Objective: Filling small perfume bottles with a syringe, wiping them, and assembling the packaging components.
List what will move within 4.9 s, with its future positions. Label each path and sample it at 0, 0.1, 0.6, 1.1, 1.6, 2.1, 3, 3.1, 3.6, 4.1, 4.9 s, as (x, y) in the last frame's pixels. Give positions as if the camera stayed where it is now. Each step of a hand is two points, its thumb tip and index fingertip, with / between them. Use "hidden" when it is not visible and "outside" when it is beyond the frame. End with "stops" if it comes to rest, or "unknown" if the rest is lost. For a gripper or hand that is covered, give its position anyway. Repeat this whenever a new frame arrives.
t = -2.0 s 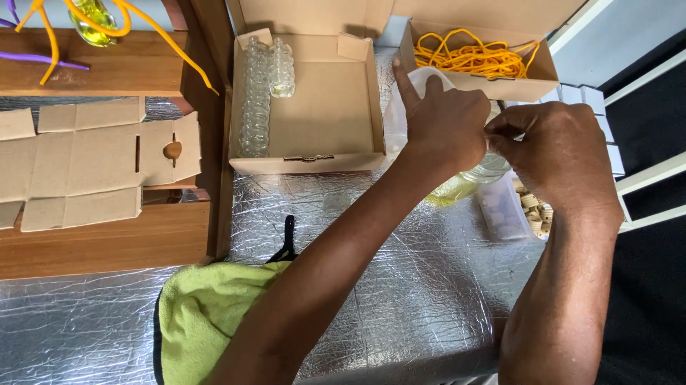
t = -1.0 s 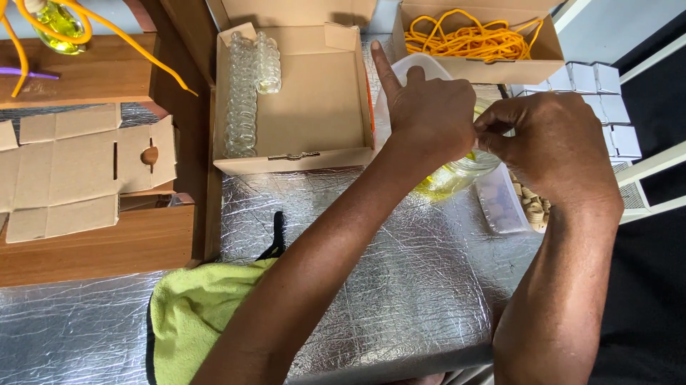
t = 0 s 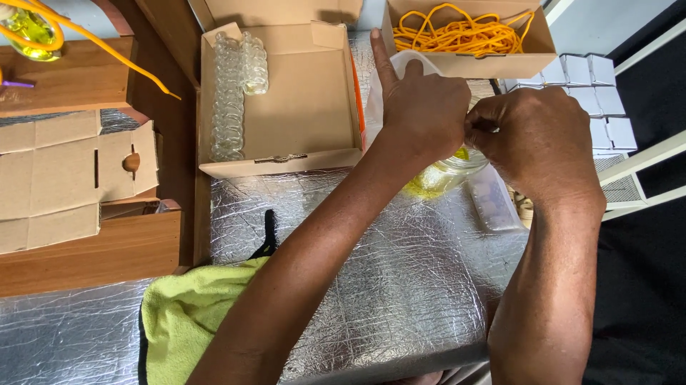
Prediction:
clear plastic syringe: hidden hidden hidden hidden hidden (475, 115) (476, 119) (478, 119) (499, 106) (508, 120) (521, 102)
left hand: (453, 120)/(451, 120) (449, 122)/(450, 120) (447, 117)/(449, 116) (444, 118)/(449, 113) (445, 119)/(450, 115) (436, 125)/(445, 120) (444, 128)/(445, 116) (449, 129)/(450, 121) (472, 143)/(466, 124) (487, 109)/(445, 68) (320, 208)/(307, 192)
right hand: (471, 133)/(465, 122) (474, 130)/(468, 125) (476, 137)/(466, 127) (472, 134)/(467, 124) (470, 133)/(474, 126) (486, 125)/(483, 120) (501, 108)/(504, 109) (501, 105)/(505, 110) (490, 109)/(507, 101) (535, 87)/(542, 70) (559, 69)/(564, 48)

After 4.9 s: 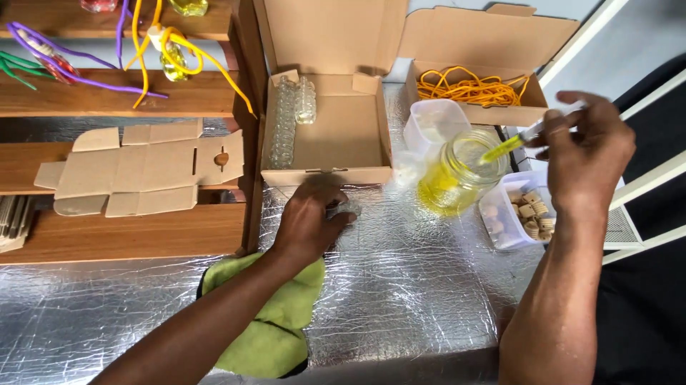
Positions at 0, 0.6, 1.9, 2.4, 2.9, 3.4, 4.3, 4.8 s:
clear plastic syringe: (525, 137) (393, 164) (381, 173) (376, 175) (373, 176) stops
small glass perfume bottle: (345, 211) (353, 201) stops
left hand: (355, 218)/(344, 203) (360, 211)/(358, 196) (364, 216)/(363, 195) (365, 216)/(363, 197) (365, 215)/(364, 195) stops
right hand: (553, 113)/(556, 99) (408, 129)/(402, 121) (382, 164)/(431, 120) (375, 169)/(421, 123) (372, 171)/(416, 125) (372, 171)/(413, 125) (372, 172)/(410, 127) (374, 170)/(408, 129)

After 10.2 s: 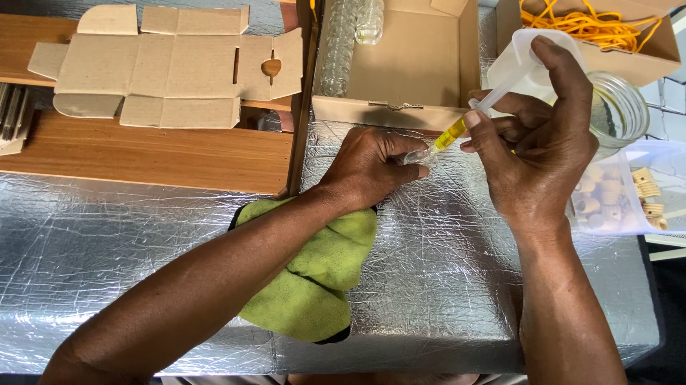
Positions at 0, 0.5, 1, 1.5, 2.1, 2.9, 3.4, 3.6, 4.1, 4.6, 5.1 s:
right hand: (472, 112)/(539, 50) (471, 112)/(539, 50) (470, 110)/(540, 50) (472, 111)/(552, 42) (471, 111)/(542, 47) (472, 111)/(538, 50) (472, 112)/(539, 50) (471, 111)/(540, 50) (471, 112)/(538, 50) (471, 112)/(535, 52) (471, 113)/(532, 54)

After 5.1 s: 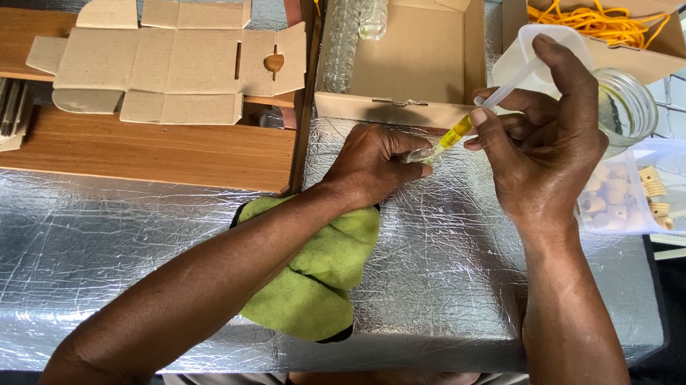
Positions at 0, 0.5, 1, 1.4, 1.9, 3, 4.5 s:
right hand: (477, 110)/(542, 49) (477, 107)/(539, 49) (475, 108)/(531, 51) (476, 108)/(528, 54) (476, 109)/(520, 60) (476, 111)/(505, 75) (479, 110)/(500, 82)

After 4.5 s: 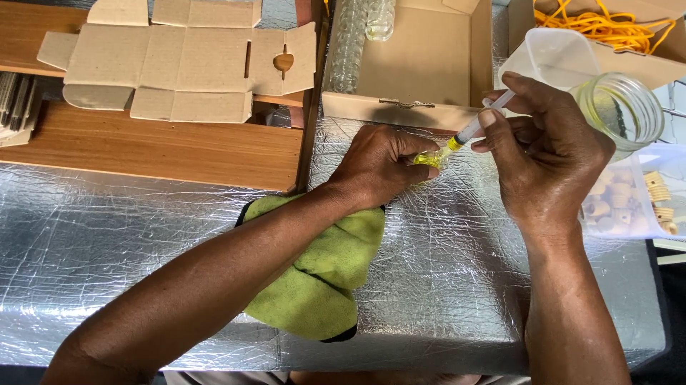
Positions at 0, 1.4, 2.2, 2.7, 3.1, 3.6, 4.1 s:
clear plastic syringe: (473, 127) (471, 129) (472, 125) (477, 127) outside outside (653, 120)
small glass perfume bottle: (429, 159) (429, 160) (429, 157) (429, 157) (420, 157) (454, 176) hidden
left hand: (439, 171)/(442, 145) (439, 172)/(443, 147) (440, 169)/(439, 142) (438, 168)/(440, 142) (426, 170)/(432, 142) (483, 152)/(479, 110) (632, 129)/(634, 100)
right hand: (486, 113)/(508, 85) (487, 108)/(498, 93) (487, 110)/(497, 95) (494, 112)/(499, 94) outside outside (680, 99)/outside

